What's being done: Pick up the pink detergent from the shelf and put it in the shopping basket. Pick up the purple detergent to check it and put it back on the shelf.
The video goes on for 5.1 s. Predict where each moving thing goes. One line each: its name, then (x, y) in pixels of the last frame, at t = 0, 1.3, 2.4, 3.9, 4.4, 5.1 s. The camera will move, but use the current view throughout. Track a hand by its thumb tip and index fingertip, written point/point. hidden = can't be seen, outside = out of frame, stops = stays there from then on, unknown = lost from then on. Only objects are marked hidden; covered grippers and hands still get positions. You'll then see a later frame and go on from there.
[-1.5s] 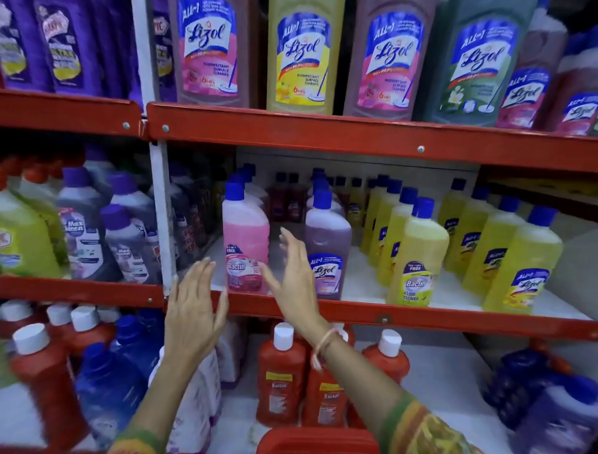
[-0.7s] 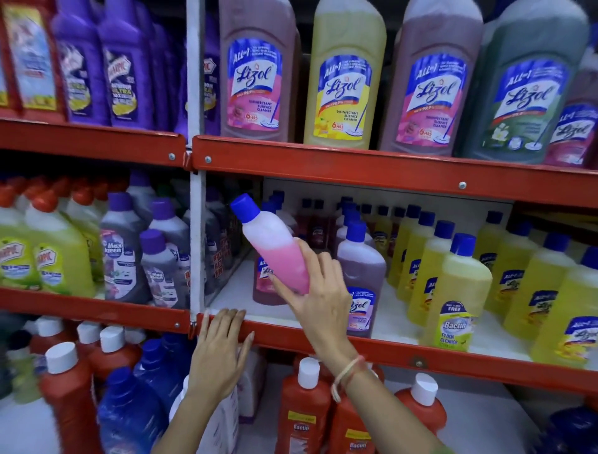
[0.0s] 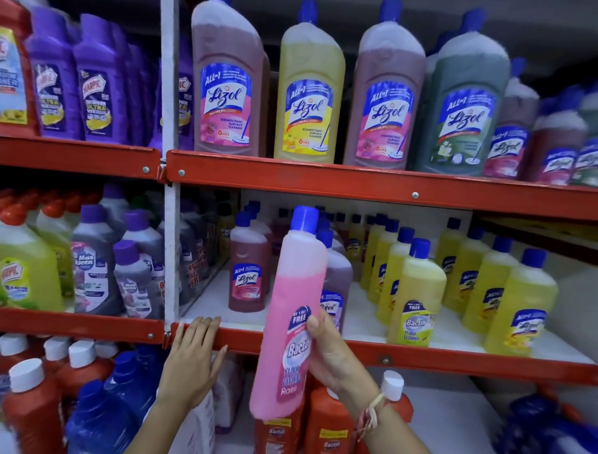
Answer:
pink Bactin detergent bottle: (290, 318) outside outside hidden hidden hidden
purple Lizol detergent bottle: (336, 283) (336, 283) (336, 283) (316, 269) (386, 288) (338, 275)
left hand: (226, 342)/(216, 325) outside outside (295, 329)/(286, 326) (294, 329)/(282, 331) (294, 333)/(281, 331)
right hand: (294, 321)/(272, 302) outside outside (329, 296)/(343, 262) (379, 311)/(367, 282) (326, 292)/(333, 268)

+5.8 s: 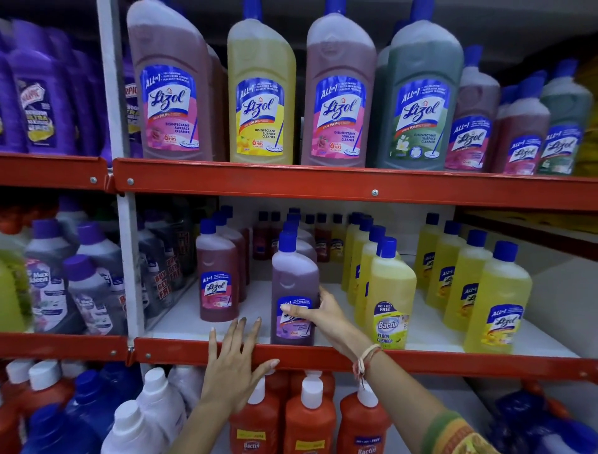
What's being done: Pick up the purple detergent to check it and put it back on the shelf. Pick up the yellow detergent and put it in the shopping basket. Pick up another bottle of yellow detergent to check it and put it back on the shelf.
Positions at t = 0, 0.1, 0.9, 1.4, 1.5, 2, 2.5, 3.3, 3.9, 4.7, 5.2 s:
yellow Bactin floor cleaner pack: (389, 297) (389, 297) (390, 296) (433, 251) (444, 267) (464, 308) (428, 389) outside outside hidden hidden
left hand: (274, 357)/(256, 327) (277, 361)/(263, 326) (360, 361)/(346, 338) (361, 364)/(343, 343) (361, 366)/(343, 345) (369, 362)/(348, 348) (460, 364)/(438, 323) outside outside (416, 370)/(411, 349) (385, 346)/(369, 345)
right hand: (284, 310)/(297, 288) (298, 308)/(312, 280) (375, 312)/(383, 293) (403, 274)/(449, 256) (408, 277)/(448, 254) (469, 333)/(418, 292) (399, 420)/(409, 364) outside outside (467, 369)/(468, 350) (483, 312)/(508, 291)

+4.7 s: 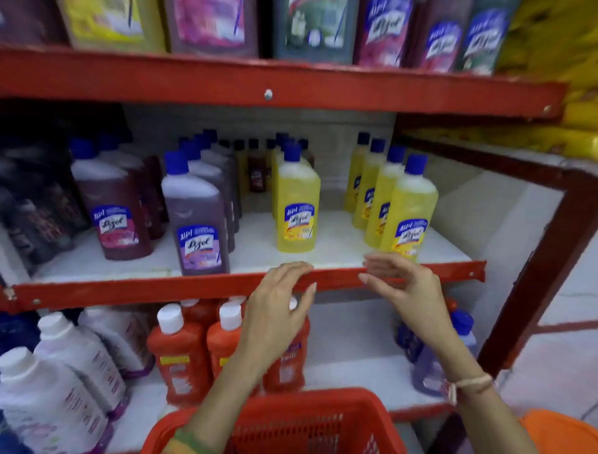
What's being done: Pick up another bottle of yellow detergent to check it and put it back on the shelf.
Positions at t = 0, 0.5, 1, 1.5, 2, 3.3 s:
yellow Lizol detergent bottle: (407, 212) (409, 215) (387, 184) (385, 202) (374, 224) (407, 215)
left hand: (312, 286)/(311, 267) (296, 268)/(286, 268) (297, 270)/(288, 275) (298, 272)/(290, 272) (300, 274)/(291, 265) (297, 281)/(291, 270)
right hand: (362, 280)/(365, 263) (390, 228)/(418, 206) (369, 199)/(413, 185) (355, 222)/(382, 188) (367, 237)/(357, 214) (395, 230)/(401, 212)

